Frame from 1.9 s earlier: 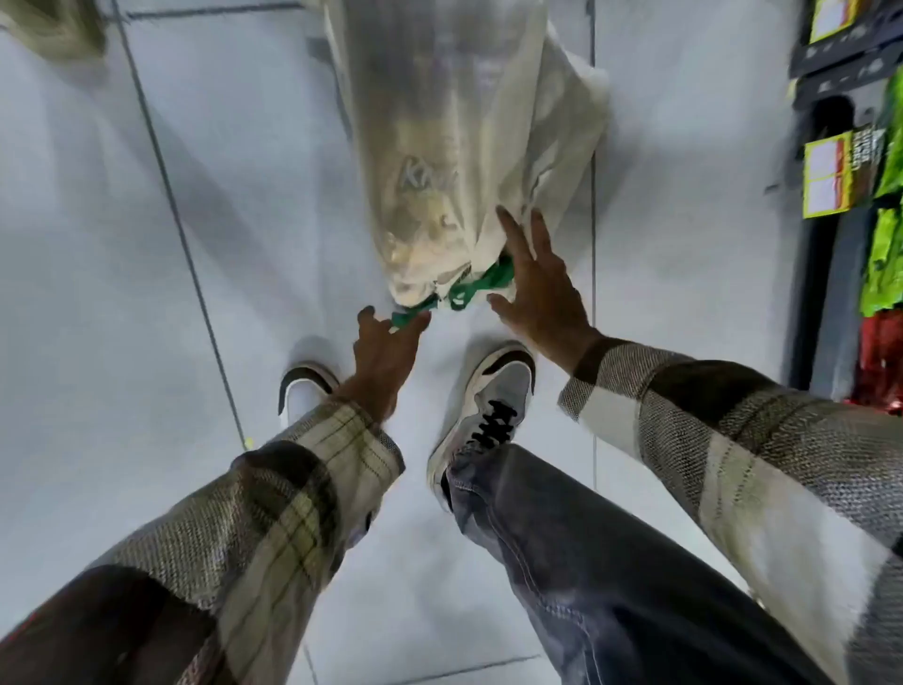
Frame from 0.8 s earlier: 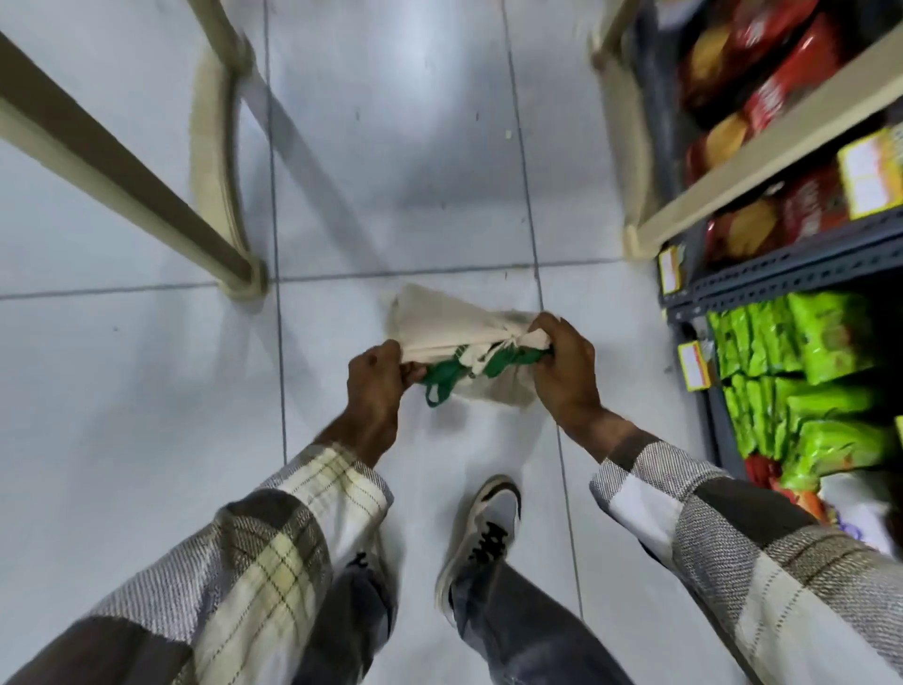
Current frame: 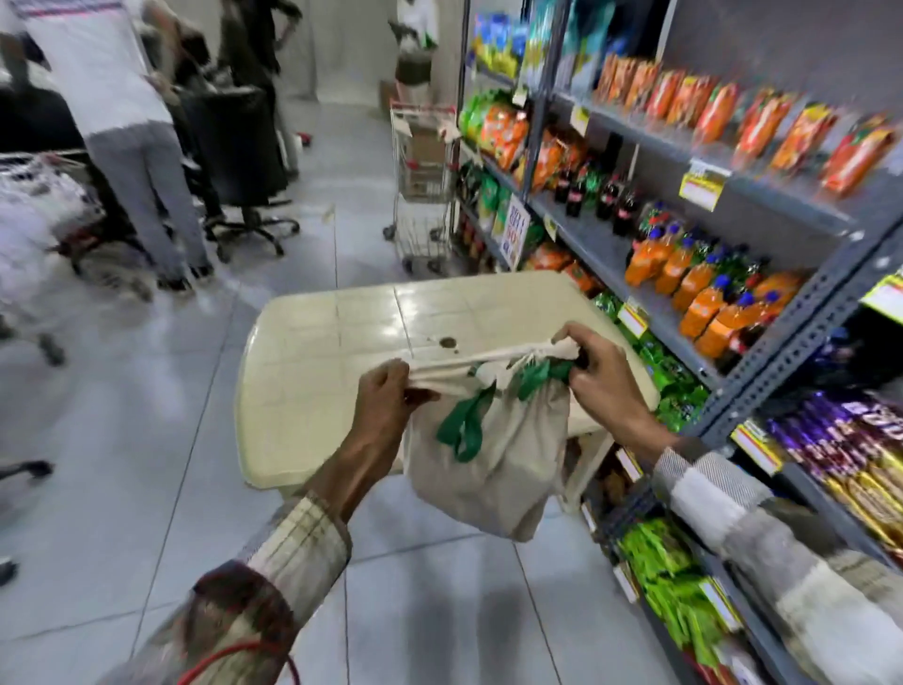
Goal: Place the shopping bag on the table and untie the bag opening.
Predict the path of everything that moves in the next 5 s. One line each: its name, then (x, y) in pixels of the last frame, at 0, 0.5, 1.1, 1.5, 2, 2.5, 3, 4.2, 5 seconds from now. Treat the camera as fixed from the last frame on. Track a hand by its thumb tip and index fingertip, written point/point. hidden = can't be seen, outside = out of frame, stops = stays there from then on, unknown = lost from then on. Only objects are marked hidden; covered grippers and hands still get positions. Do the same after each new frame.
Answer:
cream cloth bag with green drawstrings: (487, 438) (478, 323) (470, 304) (450, 324) (451, 343) (454, 344) (455, 348) stops
left hand: (404, 361)/(416, 374) (415, 242)/(424, 250) (416, 285)/(429, 285) (401, 323)/(414, 327) (416, 371)/(410, 376) (460, 379)/(459, 382) (458, 381)/(456, 382) (397, 378)/(395, 372) (484, 389)/(461, 392)
right hand: (571, 365)/(551, 344) (535, 243)/(524, 227) (516, 268)/(500, 255) (493, 306)/(478, 291) (481, 354)/(470, 340) (489, 355)/(480, 350) (488, 376)/(470, 355) (511, 337)/(503, 332) (495, 385)/(485, 375)

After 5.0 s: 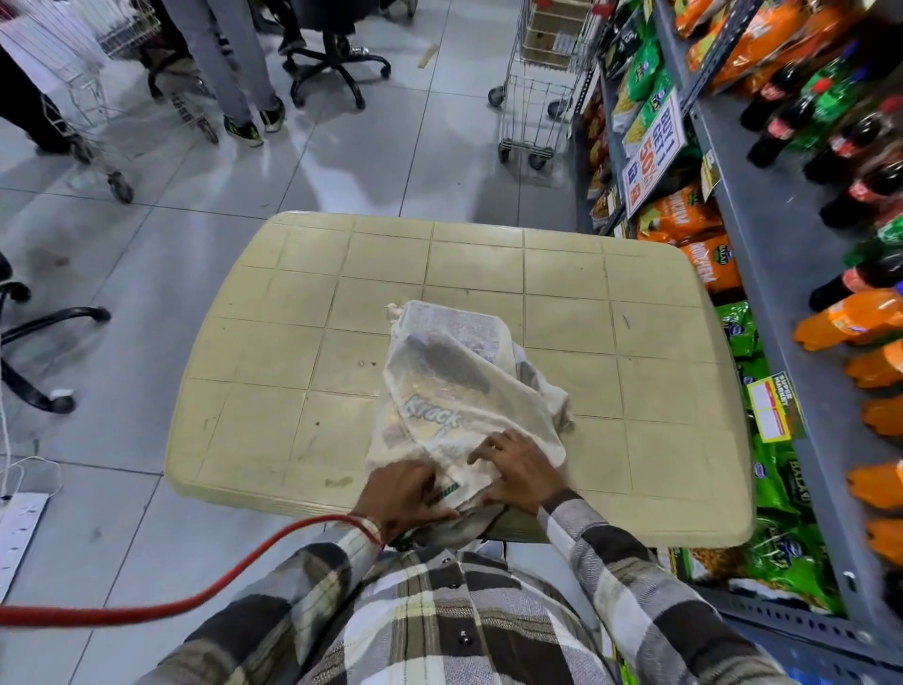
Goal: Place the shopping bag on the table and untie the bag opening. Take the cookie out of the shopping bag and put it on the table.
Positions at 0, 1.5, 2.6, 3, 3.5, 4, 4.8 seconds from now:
cream cloth bag with green drawstrings: (459, 410) (465, 411) (466, 404) (455, 395) (460, 387) (461, 392) (455, 392)
left hand: (454, 508)/(427, 486) (410, 418)/(425, 413) (422, 493)/(419, 460) (383, 422)/(378, 389) (402, 386)/(398, 378) (403, 403)/(395, 391) (396, 414)/(399, 400)
right hand: (481, 492)/(475, 466) (473, 475)/(475, 477) (490, 478)/(488, 441) (494, 476)/(501, 387) (493, 441)/(498, 387) (499, 409)/(499, 394) (465, 446)/(472, 457)

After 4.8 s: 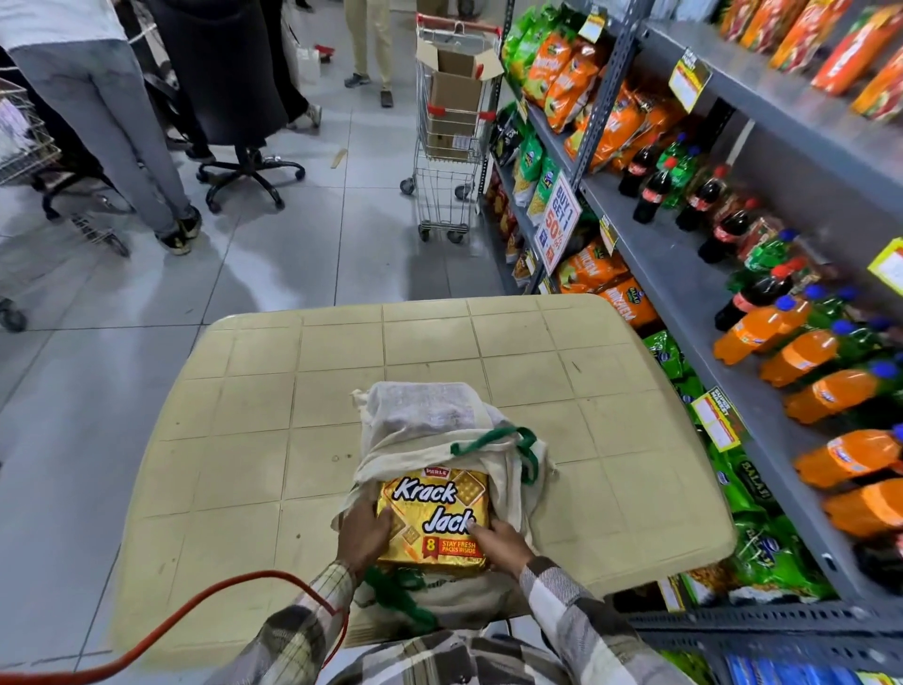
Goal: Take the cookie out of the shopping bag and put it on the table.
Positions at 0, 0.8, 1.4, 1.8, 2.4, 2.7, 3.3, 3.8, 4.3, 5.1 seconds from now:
gold Krack Jack biscuit pack: (433, 518) (515, 508) (635, 473) (630, 488) (623, 492) stops
gold Krack Jack biscuit pack: (470, 539) (470, 539) (470, 539) (470, 539) (459, 524) (435, 532) (436, 524) (432, 528) (435, 527) (452, 530)
left hand: (391, 504)/(389, 488) (466, 503)/(473, 512) (597, 481)/(600, 486) (605, 502)/(601, 503) (428, 497)/(423, 497) (395, 537)/(376, 522) (416, 553)/(402, 508) (413, 588)/(394, 523) (411, 604)/(387, 529) (412, 595)/(396, 545)
right hand: (467, 522)/(473, 532) (568, 529)/(565, 536) (678, 494)/(670, 497) (675, 515)/(671, 509) (492, 503)/(483, 488) (466, 543)/(481, 530) (470, 535)/(479, 539) (462, 502)/(472, 514) (467, 575)/(475, 527) (494, 546)/(491, 536)

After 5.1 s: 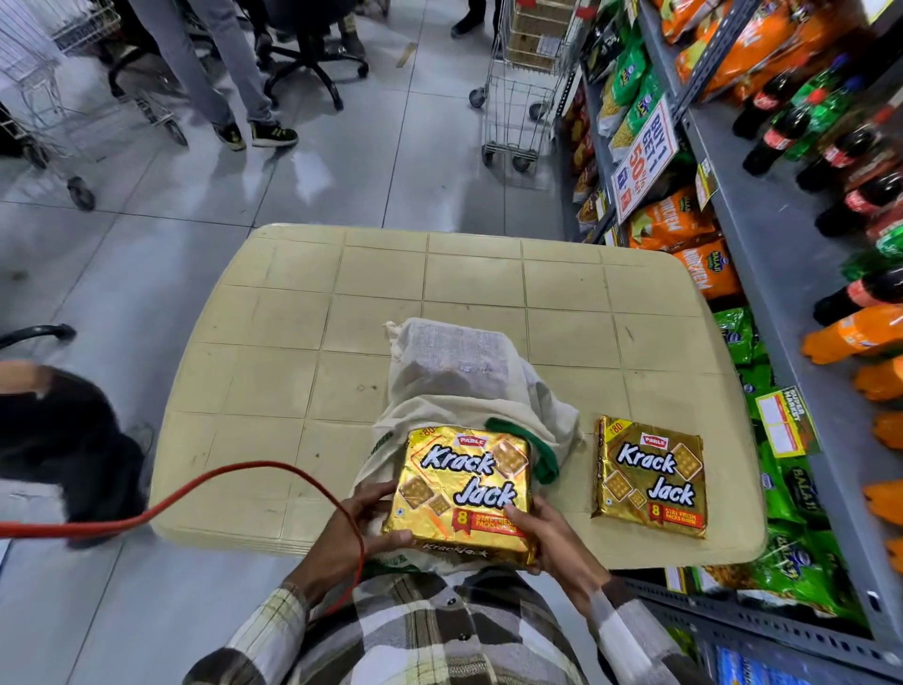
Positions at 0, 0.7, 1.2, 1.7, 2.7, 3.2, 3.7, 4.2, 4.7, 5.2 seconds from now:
cream cloth bag with green drawstrings: (466, 410) (466, 410) (466, 410) (466, 410) (466, 410) (466, 410) (441, 420) (443, 422) (452, 426) (466, 416)
gold Krack Jack biscuit pack: (463, 490) (457, 516) (441, 519) (414, 476) (273, 409) (266, 433) (249, 435) stops
left hand: (413, 542)/(405, 489) (379, 559)/(381, 485) (334, 577)/(344, 483) (284, 553)/(300, 453) (210, 452)/(205, 422) (210, 474)/(199, 444) (259, 455)/(258, 426) (412, 475)/(424, 446) (414, 458)/(419, 435) (403, 424)/(416, 377)
right hand: (503, 511)/(502, 499) (494, 558)/(502, 529) (484, 675)/(474, 549) (451, 631)/(489, 469) (300, 412)/(301, 399) (289, 447)/(303, 438) (387, 471)/(384, 471) (456, 484)/(489, 425) (490, 495)/(492, 462) (548, 451)/(529, 399)

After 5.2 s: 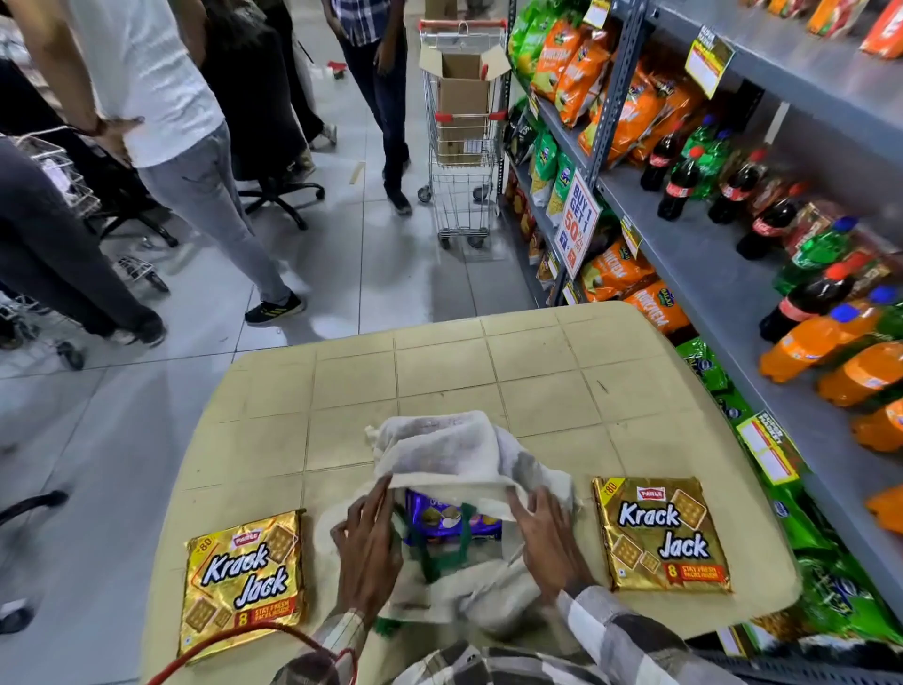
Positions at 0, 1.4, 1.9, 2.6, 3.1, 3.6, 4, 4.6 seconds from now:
cream cloth bag with green drawstrings: (451, 516) (455, 475) (461, 477) stops
purple Hide & Seek cookie pack: (451, 518) (451, 518) (451, 518) (456, 469) (471, 513) (573, 442) (618, 425) (628, 436)
left hand: (390, 539)/(395, 486) (415, 465)/(409, 446) (377, 443)/(381, 440) (407, 456)/(413, 460) (417, 529)/(429, 534) (527, 457)/(533, 475) (592, 438)/(597, 444) (600, 450)/(601, 448)
right hand: (542, 533)/(511, 482) (528, 482)/(515, 448) (532, 478)/(527, 468) (489, 459)/(488, 459) (525, 522)/(524, 506) (633, 463)/(633, 445) (676, 445)/(676, 433) (681, 459)/(681, 443)

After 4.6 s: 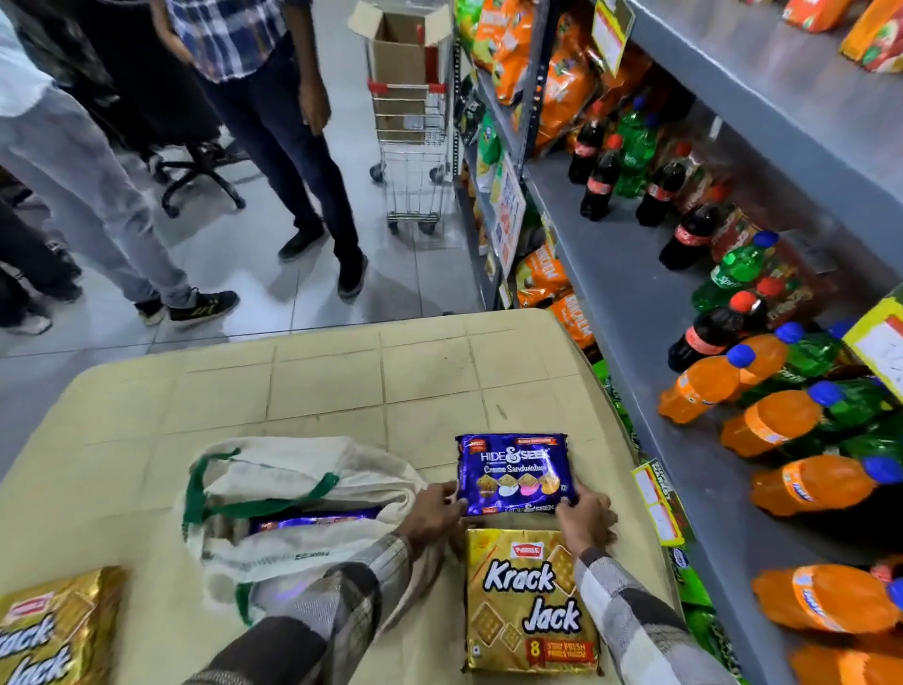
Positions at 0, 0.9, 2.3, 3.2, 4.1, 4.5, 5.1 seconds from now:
cream cloth bag with green drawstrings: (310, 530) (310, 530) (310, 530) (310, 530) (310, 530) (310, 530) (306, 548)
purple Hide & Seek cookie pack: (316, 520) (307, 560) (305, 559) (348, 465) (453, 395) (449, 393) (446, 392)
left hand: (467, 500)/(473, 494) (250, 598)/(257, 597) (245, 568)/(242, 542) (268, 499)/(267, 505) (413, 406)/(412, 409) (406, 409)/(406, 402) (278, 532)/(281, 538)
right hand: (566, 505)/(572, 483) (340, 589)/(350, 593) (322, 584)/(337, 597) (388, 509)/(394, 510) (489, 410)/(495, 413) (480, 408)/(496, 399) (335, 500)/(324, 493)

